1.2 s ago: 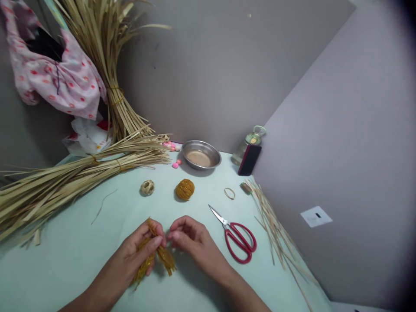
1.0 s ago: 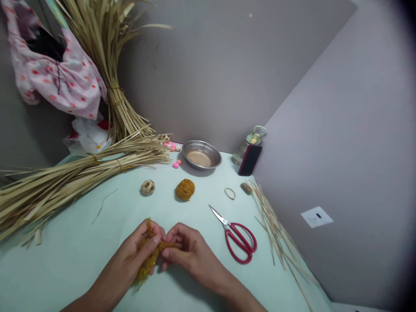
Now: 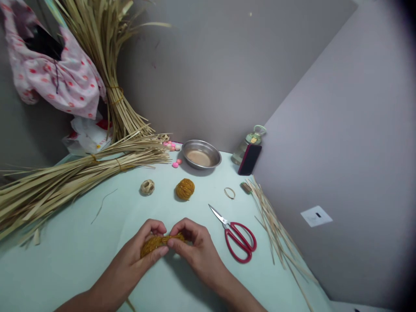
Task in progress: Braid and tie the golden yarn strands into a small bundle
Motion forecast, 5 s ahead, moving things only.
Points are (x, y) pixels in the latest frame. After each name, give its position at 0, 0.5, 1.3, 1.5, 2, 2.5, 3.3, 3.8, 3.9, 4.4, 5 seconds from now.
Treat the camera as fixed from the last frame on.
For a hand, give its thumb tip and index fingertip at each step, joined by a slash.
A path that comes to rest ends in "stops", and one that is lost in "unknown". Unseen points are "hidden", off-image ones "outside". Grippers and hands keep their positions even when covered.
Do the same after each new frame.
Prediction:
golden yarn strand bundle: (159, 243) (158, 245) (158, 247) (157, 251) (154, 253) (155, 251) (156, 255) (160, 253) (160, 252) (159, 247) (159, 256)
left hand: (168, 241)/(164, 235) (164, 232)/(161, 242) (161, 229)/(160, 241) (163, 230)/(161, 242) (164, 236)/(160, 247) (166, 244)/(164, 244) (167, 241)/(164, 250) (163, 232)/(161, 246) (162, 231)/(160, 245) (163, 230)/(163, 241) (166, 235)/(161, 251)
right hand: (165, 243)/(171, 241) (169, 241)/(166, 243) (165, 262)/(163, 264) (181, 225)/(178, 236) (188, 212)/(182, 225) (170, 232)/(173, 245) (167, 247)/(166, 246) (165, 245)/(168, 246) (166, 244)/(170, 245) (177, 224)/(174, 226) (170, 239)/(167, 242)

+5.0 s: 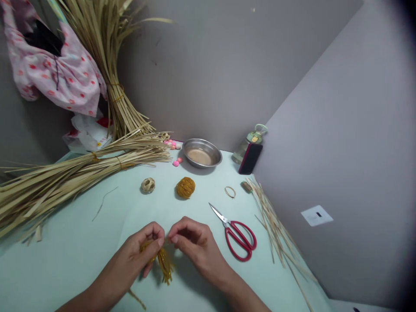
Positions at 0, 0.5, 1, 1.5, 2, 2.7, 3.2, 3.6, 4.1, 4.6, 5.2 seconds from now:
left hand: (166, 233)/(162, 249) (164, 230)/(161, 248) (165, 230)/(161, 246) (161, 227)/(159, 242) (170, 237)/(165, 251) (170, 235)/(166, 251) (171, 239)/(164, 255) (171, 238)/(167, 251) (168, 237)/(164, 253) (168, 236)/(164, 251) (170, 242)/(163, 254)
right hand: (171, 237)/(168, 239) (177, 245)/(160, 241) (175, 244)/(164, 245) (178, 233)/(179, 241) (166, 241)/(172, 246) (166, 248)/(172, 234) (172, 249)/(171, 238) stops

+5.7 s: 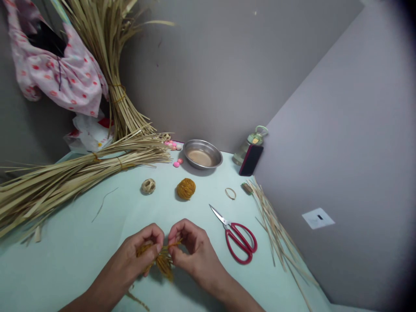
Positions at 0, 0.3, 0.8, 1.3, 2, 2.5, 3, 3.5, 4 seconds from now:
golden yarn strand bundle: (160, 258) (161, 258) (154, 264) (155, 266) (154, 272) (157, 268) (162, 260) (158, 262) (163, 261)
left hand: (165, 240)/(158, 253) (164, 237)/(160, 252) (158, 230)/(156, 249) (165, 238)/(160, 252) (167, 237)/(160, 253) (166, 235)/(161, 253) (171, 251)/(169, 255) (167, 244)/(164, 251) (174, 250)/(168, 259)
right hand: (170, 253)/(170, 243) (169, 253)/(172, 241) (165, 249)/(167, 247) (160, 255)/(167, 243) (191, 228)/(185, 232) (171, 242)/(174, 242) (179, 230)/(174, 222) (171, 252)/(171, 256) (177, 233)/(172, 228)

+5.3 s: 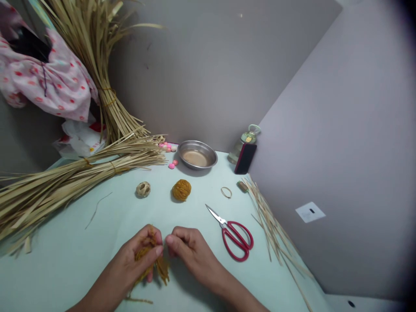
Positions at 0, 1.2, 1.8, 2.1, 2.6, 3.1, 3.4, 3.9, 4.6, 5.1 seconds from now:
left hand: (166, 242)/(161, 249) (162, 237)/(159, 252) (161, 233)/(161, 246) (163, 244)/(160, 247) (160, 231)/(157, 244) (158, 233)/(157, 242) (164, 240)/(161, 242) (167, 243)/(161, 252) (157, 233)/(154, 246) (165, 239)/(162, 249)
right hand: (165, 236)/(173, 258) (165, 255)/(165, 251) (162, 248)/(168, 247) (160, 250)/(165, 249) (159, 253)/(164, 251) (164, 242)/(168, 244) (164, 246)/(167, 244) (160, 249)/(167, 248) (159, 251)/(164, 251) (166, 234)/(165, 240)

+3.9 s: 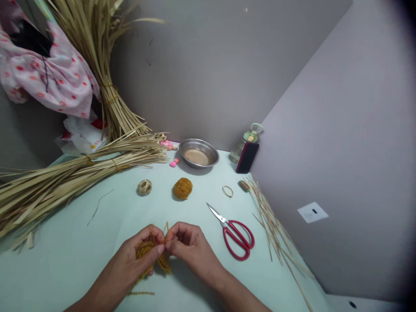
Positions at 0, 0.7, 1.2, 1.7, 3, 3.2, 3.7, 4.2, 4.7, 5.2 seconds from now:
golden yarn strand bundle: (153, 253) (153, 254) (151, 250) (147, 249) (155, 245) (155, 251) (154, 244) (155, 247) (157, 253) (154, 254)
left hand: (168, 241)/(162, 250) (158, 231)/(155, 243) (166, 237)/(164, 247) (159, 229)/(158, 240) (164, 236)/(162, 244) (166, 240)/(162, 252) (157, 228)/(157, 239) (165, 238)/(164, 245) (167, 239)/(165, 249) (165, 240)/(161, 252)
right hand: (162, 247)/(168, 246) (161, 248)/(166, 249) (168, 232)/(167, 238) (159, 247)/(162, 248) (171, 235)/(166, 238) (168, 237)/(164, 242) (175, 228)/(172, 233) (166, 234)/(171, 244) (167, 242)/(168, 241) (165, 240)/(167, 242)

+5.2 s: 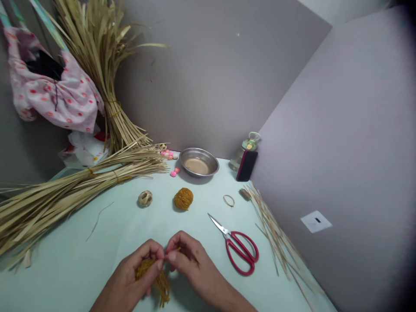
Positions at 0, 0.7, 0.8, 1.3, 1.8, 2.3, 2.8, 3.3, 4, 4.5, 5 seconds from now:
left hand: (165, 255)/(161, 268) (165, 256)/(162, 263) (166, 254)/(162, 265) (163, 263)/(159, 270) (162, 253)/(159, 265) (159, 248)/(159, 257) (166, 256)/(162, 265) (161, 247)/(160, 261) (166, 255)/(162, 261) (161, 246)/(159, 261) (166, 252)/(162, 264)
right hand: (166, 255)/(168, 257) (164, 257)/(167, 260) (164, 260)/(167, 260) (163, 271)/(165, 266) (167, 270)/(165, 266) (169, 266)/(168, 263) (164, 266)/(165, 263) (165, 268)/(167, 266) (162, 261)/(168, 260) (160, 263)/(167, 263) (160, 263)/(168, 260)

